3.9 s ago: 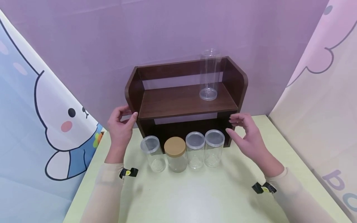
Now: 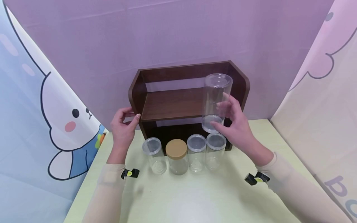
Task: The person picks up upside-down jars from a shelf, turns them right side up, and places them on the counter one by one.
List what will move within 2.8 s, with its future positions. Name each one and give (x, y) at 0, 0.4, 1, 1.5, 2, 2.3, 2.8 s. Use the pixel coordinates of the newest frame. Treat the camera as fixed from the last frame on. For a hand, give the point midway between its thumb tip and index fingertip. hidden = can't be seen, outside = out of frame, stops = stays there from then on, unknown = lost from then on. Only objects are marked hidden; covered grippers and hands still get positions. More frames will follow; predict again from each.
tall clear plastic jar with clear lid: (216, 103) (214, 113) (207, 129) (202, 141) (199, 149) (198, 153) (198, 155)
right hand: (216, 108) (214, 118) (209, 135) (205, 146) (200, 155) (199, 158) (199, 161)

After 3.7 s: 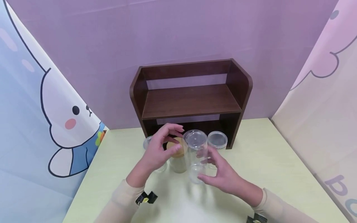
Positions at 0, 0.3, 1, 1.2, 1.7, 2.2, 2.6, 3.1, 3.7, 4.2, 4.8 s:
tall clear plastic jar with clear lid: (196, 157) (196, 158) (192, 159) (192, 159) (193, 159) (195, 159) (199, 159) (199, 156) (196, 147) (196, 147) (201, 149)
left hand: (182, 137) (187, 139) (192, 144) (193, 145) (190, 146) (180, 149) (177, 153) (174, 154) (169, 148) (171, 150) (179, 157)
right hand: (198, 162) (196, 163) (195, 165) (195, 165) (198, 166) (202, 164) (207, 161) (209, 156) (219, 146) (220, 143) (223, 139)

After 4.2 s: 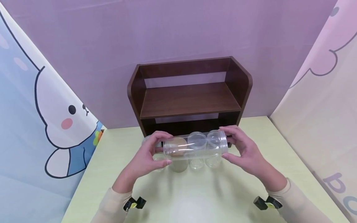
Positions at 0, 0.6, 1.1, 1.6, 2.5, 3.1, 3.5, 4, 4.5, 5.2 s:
tall clear plastic jar with clear lid: (196, 146) (201, 149) (204, 150) (205, 155) (207, 159) (221, 164) (228, 161) (236, 154) (239, 148) (238, 144)
left hand: (170, 150) (179, 157) (184, 162) (188, 167) (189, 169) (176, 169) (172, 166) stops
right hand: (220, 143) (223, 138) (217, 137) (212, 141) (209, 147) (221, 150) (227, 148) (236, 142) (240, 136) (238, 133)

